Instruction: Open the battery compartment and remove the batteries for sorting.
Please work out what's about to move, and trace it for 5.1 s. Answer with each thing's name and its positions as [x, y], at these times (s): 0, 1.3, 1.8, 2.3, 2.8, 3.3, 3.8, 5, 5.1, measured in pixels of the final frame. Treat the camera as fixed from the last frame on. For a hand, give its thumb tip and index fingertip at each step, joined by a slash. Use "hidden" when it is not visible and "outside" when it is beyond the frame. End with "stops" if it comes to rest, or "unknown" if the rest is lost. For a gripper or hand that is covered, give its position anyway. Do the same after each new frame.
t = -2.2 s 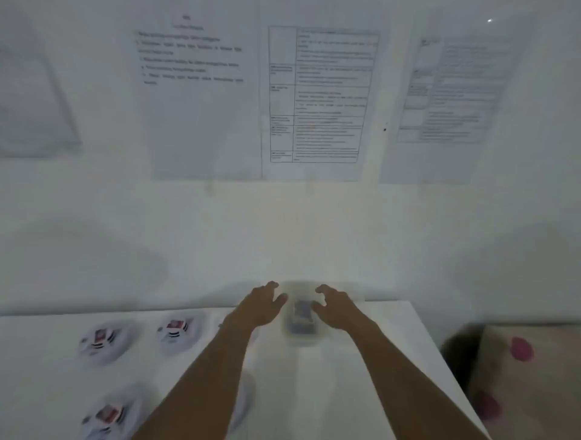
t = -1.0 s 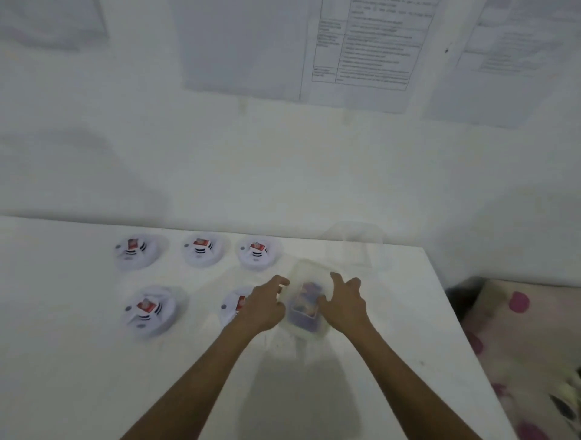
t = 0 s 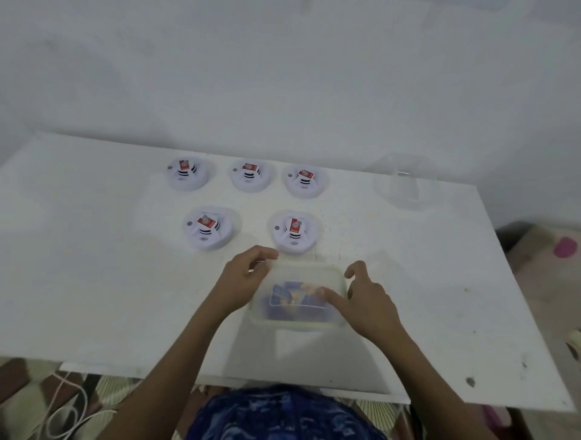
clear plastic battery box: [298, 301] [298, 297] [297, 293] [294, 301] [295, 299] [294, 302] [294, 302] [304, 306] [316, 305]
clear lid with green rim: [299, 294] [299, 294] [299, 289] [296, 300] [296, 300] [298, 290] [306, 244] [336, 279] [350, 278]
red AA battery: hidden hidden hidden hidden hidden hidden [294, 319] [307, 320] [319, 320]
red AA battery: hidden hidden hidden hidden hidden hidden [275, 285] [291, 281] [304, 281]
left hand: [267, 263]/[278, 258] [263, 269]/[263, 273] [256, 259]/[253, 254] [270, 277]/[272, 266] [273, 281]/[274, 265] [266, 278]/[262, 276] [251, 238]/[262, 239] [287, 294]/[279, 281] [298, 292]/[289, 281]
right hand: [319, 287]/[345, 277] [327, 289]/[334, 281] [319, 297]/[323, 256] [314, 289]/[319, 289] [316, 290]/[313, 290] [326, 279]/[327, 282] [357, 247]/[350, 240] [369, 282]/[363, 263] [381, 283]/[376, 264]

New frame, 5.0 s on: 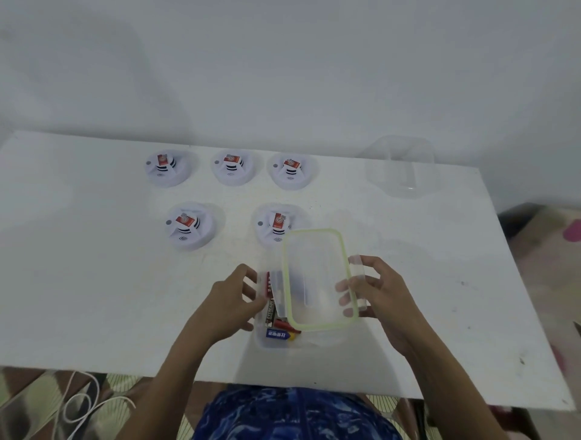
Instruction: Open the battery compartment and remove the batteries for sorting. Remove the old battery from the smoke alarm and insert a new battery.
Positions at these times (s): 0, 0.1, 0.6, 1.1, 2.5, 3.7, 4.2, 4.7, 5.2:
clear plastic battery box: [285, 308] [297, 308] [361, 238] [367, 172] [362, 168] stops
clear lid with green rim: [319, 279] [333, 278] [422, 231] [472, 175] [452, 184] stops
round white smoke alarm: [278, 226] [278, 226] [278, 226] [278, 226] [278, 226] [262, 241] [253, 239] [247, 239] [247, 239]
white alarm mounting plate: hidden hidden hidden hidden hidden [254, 232] [239, 229] [229, 229] [223, 230]
red AA battery: [286, 325] [299, 324] [370, 260] [374, 188] [379, 181] hidden hidden hidden hidden
red AA battery: [270, 284] [283, 283] [351, 226] [360, 163] [368, 159] hidden hidden hidden hidden
left hand: [268, 296]/[260, 282] [279, 293]/[271, 281] [336, 230]/[330, 220] [342, 165]/[337, 159] [315, 186]/[313, 179] [248, 210]/[267, 215] [230, 210]/[260, 210] [219, 218]/[249, 212] [219, 222]/[248, 213]
right hand: [353, 283]/[347, 262] [367, 283]/[361, 262] [461, 238]/[455, 218] [499, 185]/[500, 172] [412, 183]/[409, 175] [275, 231]/[274, 221] [234, 230]/[271, 212] [215, 236]/[260, 209] [215, 240]/[257, 207]

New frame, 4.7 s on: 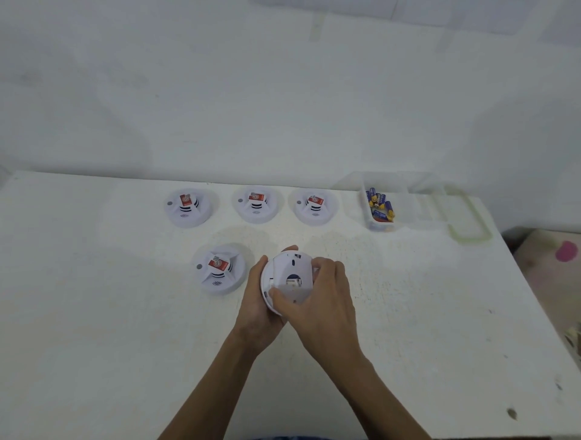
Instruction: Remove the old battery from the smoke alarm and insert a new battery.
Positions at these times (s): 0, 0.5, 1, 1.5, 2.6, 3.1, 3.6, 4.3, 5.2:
white alarm mounting plate: [293, 281] [295, 284] [304, 281] [340, 284] [330, 311] stops
blue and yellow AA battery: hidden hidden [274, 272] [280, 273] [288, 278] [292, 278] [299, 273] [328, 266] hidden
blue and yellow AA battery: hidden hidden [275, 263] [279, 264] [286, 269] [291, 270] [296, 264] [290, 263] [294, 270]
left hand: [263, 264]/[293, 256] [263, 268]/[296, 258] [259, 259]/[287, 250] [264, 260]/[289, 250] [268, 268]/[290, 253] [276, 272]/[295, 256] [276, 261]/[297, 252] [275, 262]/[292, 249] [270, 266]/[299, 264]
right hand: [271, 287]/[311, 255] [272, 291]/[310, 254] [302, 273]/[305, 261] [335, 270]/[337, 260] [313, 275]/[312, 274] [306, 277]/[304, 271] [300, 262]/[312, 259] [322, 256]/[321, 249] [290, 275]/[275, 268]

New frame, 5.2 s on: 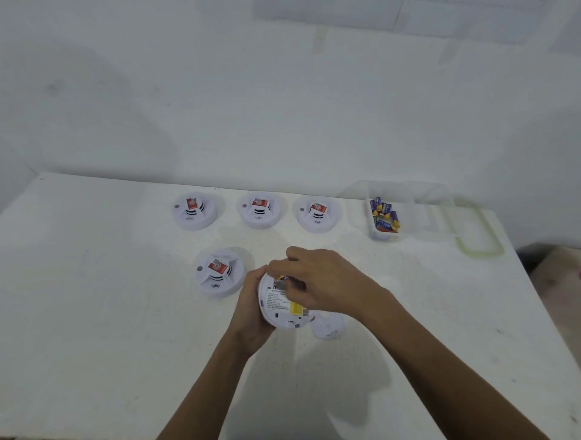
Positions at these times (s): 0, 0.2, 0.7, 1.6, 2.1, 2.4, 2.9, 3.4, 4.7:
round white smoke alarm: [287, 297] [286, 295] [290, 292] [364, 275] [382, 271] [392, 270] [383, 269] [364, 274] [366, 270]
blue and yellow AA battery: hidden hidden [323, 253] [445, 219] [425, 228] stops
blue and yellow AA battery: [285, 277] [290, 276] [309, 252] [442, 216] [426, 225] stops
left hand: [264, 271]/[292, 271] [265, 270]/[295, 271] [283, 268]/[302, 262] [356, 254]/[373, 250] [377, 251]/[381, 245] [391, 251]/[391, 245] [379, 252]/[384, 246] [350, 254]/[369, 248] [363, 253]/[365, 248]
right hand: [283, 281]/[268, 274] [280, 279]/[277, 270] [300, 255]/[299, 243] [438, 209]/[432, 208] [424, 217]/[420, 219] [426, 191]/[421, 194] [392, 219]/[401, 225] [386, 225]/[397, 221] [373, 213]/[373, 202]

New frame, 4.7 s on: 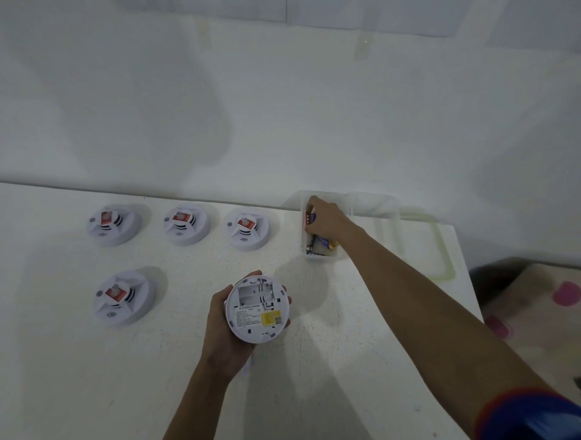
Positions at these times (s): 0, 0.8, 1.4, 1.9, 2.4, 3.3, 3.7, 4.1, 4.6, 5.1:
round white smoke alarm: [258, 309] [228, 317] [162, 331] [138, 329] [119, 327] [107, 323] [117, 318] [144, 308] [134, 307] [131, 311]
red AA battery: hidden [276, 231] [171, 300] [155, 297] [146, 296] [130, 295] [132, 290] [159, 282] [150, 280] [146, 286]
red AA battery: [309, 219] [298, 229] [189, 307] hidden hidden [141, 289] [147, 295] [131, 299] [133, 294] [131, 300]
left hand: [247, 293]/[270, 279] [213, 296]/[245, 281] [151, 300]/[174, 304] [125, 293]/[147, 302] [98, 296]/[134, 297] [87, 304]/[122, 299] [95, 294]/[129, 291] [121, 282]/[144, 281] [116, 279]/[128, 286] [111, 288]/[155, 275]
right hand: [308, 229]/[311, 216] [273, 225]/[275, 218] [158, 301]/[159, 290] [140, 307]/[137, 294] [128, 308]/[127, 294] [133, 291]/[139, 277] [143, 297]/[165, 283] [136, 304]/[164, 292] [140, 307]/[160, 293] [197, 298]/[198, 291]

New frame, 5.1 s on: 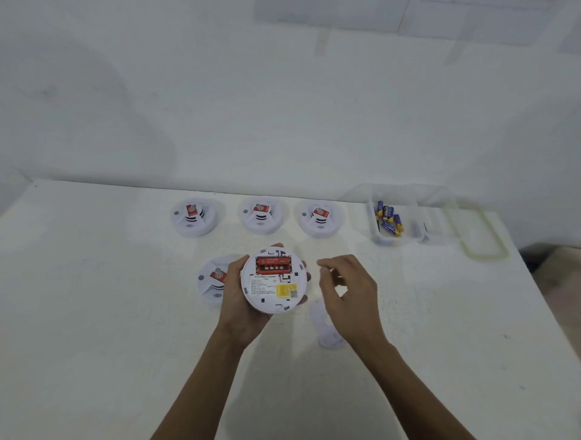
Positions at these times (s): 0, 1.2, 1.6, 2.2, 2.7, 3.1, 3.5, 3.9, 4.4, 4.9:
round white smoke alarm: [274, 279] [275, 285] [281, 285] [282, 285] [282, 284] [282, 283] [280, 282] [279, 282] [298, 274] [308, 274]
white alarm mounting plate: [326, 325] [333, 270] [292, 286] [285, 282] [284, 283] [286, 282] [284, 282] [284, 280] hidden hidden
left hand: [261, 258]/[286, 249] [261, 263]/[288, 252] [257, 268]/[283, 258] [263, 265]/[287, 257] [257, 266]/[285, 261] [259, 261]/[287, 251] [254, 262]/[281, 252] [264, 263]/[287, 255] [275, 256]/[278, 243] [283, 271]/[286, 251]
right hand: [324, 268]/[321, 264] [317, 270]/[336, 277] [292, 262]/[300, 265] [282, 292]/[293, 272] [275, 287]/[286, 267] [261, 289]/[282, 267] [280, 276]/[285, 261] [283, 283]/[286, 262] [313, 275]/[312, 254] [333, 276]/[323, 263]

